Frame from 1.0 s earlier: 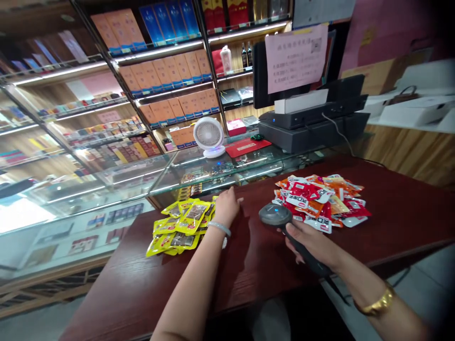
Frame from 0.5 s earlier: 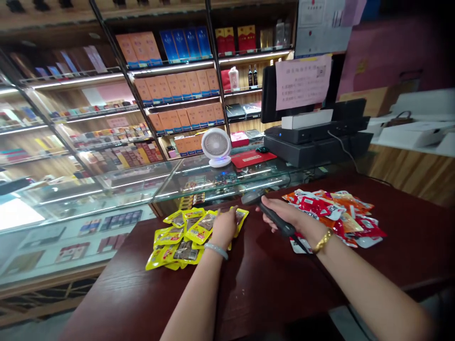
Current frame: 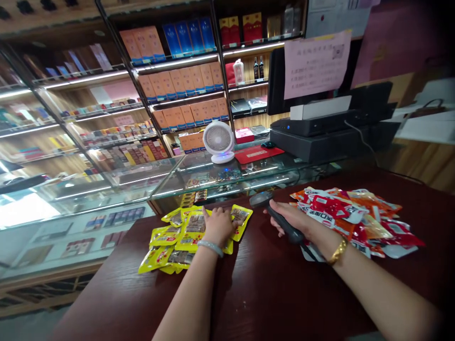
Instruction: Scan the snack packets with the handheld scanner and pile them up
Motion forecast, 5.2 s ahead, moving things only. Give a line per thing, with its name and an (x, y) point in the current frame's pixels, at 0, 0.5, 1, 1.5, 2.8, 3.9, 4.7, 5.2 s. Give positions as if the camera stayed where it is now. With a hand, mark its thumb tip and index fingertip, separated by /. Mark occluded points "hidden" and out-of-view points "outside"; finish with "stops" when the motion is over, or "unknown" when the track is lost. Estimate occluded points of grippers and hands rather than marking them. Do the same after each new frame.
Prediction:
black handheld barcode scanner: (276, 213) (275, 217) (275, 217) (274, 216) (282, 217) (284, 208) (276, 217) (275, 217)
yellow snack packet: hidden hidden hidden hidden (219, 196) (230, 209) (246, 211) (262, 217)
left hand: (240, 218)/(231, 214) (235, 215)/(232, 213) (236, 215)/(235, 215) (230, 208)/(232, 211) (211, 203)/(212, 202) (235, 213)/(236, 208) (239, 206)/(241, 203) (247, 215)/(239, 204)
right hand: (269, 200)/(267, 213) (267, 204)/(266, 216) (266, 206)/(266, 217) (268, 206)/(266, 217) (274, 201)/(268, 214) (283, 196)/(272, 207) (272, 211)/(271, 220) (271, 209)/(273, 220)

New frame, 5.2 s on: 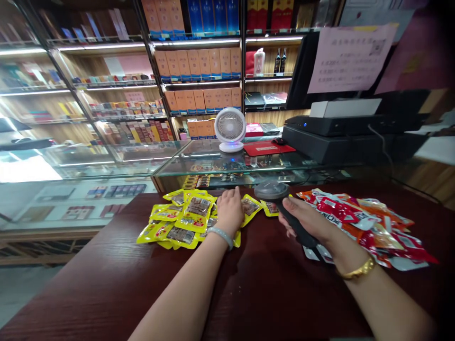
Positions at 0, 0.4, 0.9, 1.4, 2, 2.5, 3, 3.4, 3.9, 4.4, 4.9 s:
black handheld barcode scanner: (284, 207) (286, 206) (286, 205) (282, 211) (270, 223) (269, 222) (270, 222) (272, 219) (271, 221) (273, 218) (254, 221)
yellow snack packet: (250, 207) (244, 197) (267, 209) (267, 209) (267, 209) (267, 209) (267, 209) (267, 209) (267, 209) hidden hidden
yellow snack packet: (235, 238) (235, 238) (235, 238) (229, 217) (227, 208) (245, 199) (245, 199) (245, 199) (245, 199) hidden hidden
yellow snack packet: hidden hidden hidden hidden hidden (221, 225) (221, 225) (221, 225) (225, 228) (243, 218) (260, 214)
left hand: (251, 204)/(244, 193) (240, 196)/(234, 195) (253, 211)/(253, 199) (230, 197)/(228, 200) (221, 190)/(220, 195) (229, 202)/(221, 195) (226, 218)/(216, 206) (222, 215)/(218, 204) (224, 208)/(223, 208) (235, 197)/(237, 199) (193, 195)/(183, 197)
right hand: (282, 198)/(280, 211) (283, 197)/(279, 209) (284, 197)/(281, 209) (278, 202)/(279, 214) (267, 217)/(264, 227) (268, 217)/(265, 227) (270, 215)/(267, 228) (273, 211)/(271, 228) (271, 213)/(267, 226) (274, 211)/(268, 225) (254, 210)/(247, 226)

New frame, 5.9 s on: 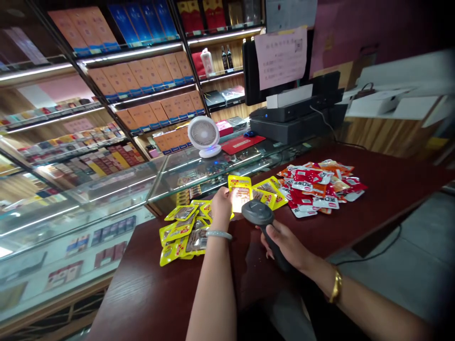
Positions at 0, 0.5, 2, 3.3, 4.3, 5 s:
black handheld barcode scanner: (267, 228) (270, 228) (271, 232) stops
yellow snack packet: (240, 193) (287, 211) stops
yellow snack packet: hidden (218, 213) (253, 197) (253, 197) hidden hidden
yellow snack packet: hidden hidden (207, 233) (244, 208) (269, 190) (269, 190)
yellow snack packet: hidden hidden hidden (182, 248) (177, 242) (250, 199)
left hand: (236, 190)/(234, 195) (212, 206)/(202, 207) (204, 226)/(192, 227) (213, 223)/(204, 229) (186, 233)/(180, 236) (239, 216)/(233, 210)
right hand: (266, 226)/(261, 232) (274, 222)/(263, 230) (275, 225)/(262, 233) stops

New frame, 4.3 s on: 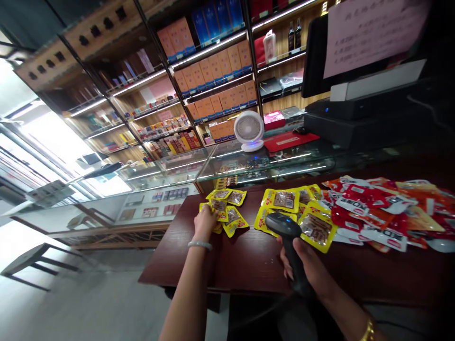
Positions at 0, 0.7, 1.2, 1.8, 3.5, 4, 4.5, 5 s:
black handheld barcode scanner: (289, 241) (292, 240) (291, 241) (291, 243) (270, 226) (272, 239) (274, 241) (279, 242)
yellow snack packet: (209, 216) (276, 201) (282, 207) (282, 207) (282, 207) (282, 207) (282, 207) hidden
yellow snack packet: (233, 220) (233, 220) (233, 220) (260, 229) (294, 237) stops
yellow snack packet: (237, 197) (237, 197) (237, 197) (237, 197) hidden (243, 213) (242, 208) (278, 201)
left hand: (216, 212)/(212, 212) (260, 213)/(257, 206) (240, 230)/(229, 217) (254, 240)/(252, 217) unknown
right hand: (295, 238)/(280, 241) (297, 236)/(283, 241) (296, 238)/(282, 241) (298, 237)/(282, 241) (270, 217)/(266, 227) (270, 234)/(271, 243) (274, 235)/(269, 243) (277, 239)/(275, 247)

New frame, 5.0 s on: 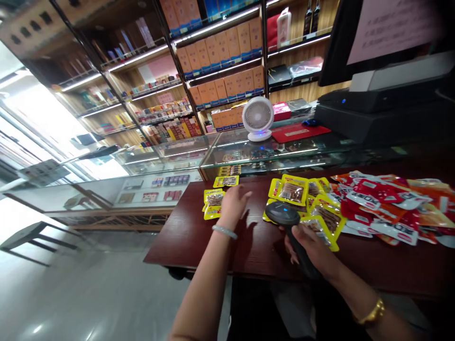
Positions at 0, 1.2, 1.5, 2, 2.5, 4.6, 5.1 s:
black handheld barcode scanner: (291, 229) (282, 212) (314, 206) (287, 218) (268, 218) (298, 195) (267, 208)
yellow snack packet: (214, 201) (249, 203) (284, 190) (324, 198) stops
yellow snack packet: hidden (225, 202) (225, 202) (228, 202) (236, 206) hidden hidden
yellow snack packet: (226, 181) (226, 181) (226, 181) (226, 181) (226, 181) (285, 170) (295, 182)
left hand: (249, 193)/(243, 187) (247, 212)/(241, 212) (284, 199)/(275, 200) (232, 200)/(222, 197) (232, 206)/(224, 205) (282, 178)/(282, 173) (215, 197)/(203, 197)
right hand: (291, 226)/(286, 234) (283, 207)/(279, 217) (319, 203)/(309, 213) (287, 214)/(286, 225) (269, 211)/(266, 222) (301, 180)/(290, 189) (264, 198)/(261, 207)

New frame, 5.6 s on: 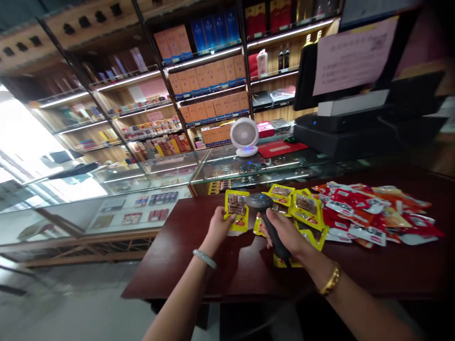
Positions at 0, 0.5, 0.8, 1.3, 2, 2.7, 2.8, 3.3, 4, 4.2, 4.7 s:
black handheld barcode scanner: (267, 217) (319, 211) (335, 215) (338, 234) (271, 243) (294, 246) (295, 246) (279, 247) (290, 249) (295, 249) (289, 243)
yellow snack packet: (295, 248) (295, 248) (295, 248) (300, 243) (242, 233) (215, 229) stops
yellow snack packet: (237, 210) (283, 193) (298, 205) stops
yellow snack packet: hidden hidden hidden hidden (277, 222) (277, 222) (273, 220) (244, 228) (209, 221) stops
left hand: (233, 215)/(227, 214) (279, 203)/(272, 200) (288, 205)/(279, 197) (290, 246)/(278, 237) (234, 234)/(225, 234) (264, 226)/(255, 226) (259, 226)/(254, 227) (227, 227)/(222, 232) (245, 218)/(242, 216) (266, 212)/(264, 215) (249, 217)/(253, 216)
right hand: (268, 208)/(262, 219) (322, 202)/(310, 210) (340, 207)/(328, 218) (342, 226)/(326, 232) (272, 236)/(266, 248) (297, 239)/(287, 248) (298, 239)/(288, 248) (280, 239)/(275, 251) (293, 240)/(284, 252) (297, 240)/(289, 252) (291, 235)/(284, 247)

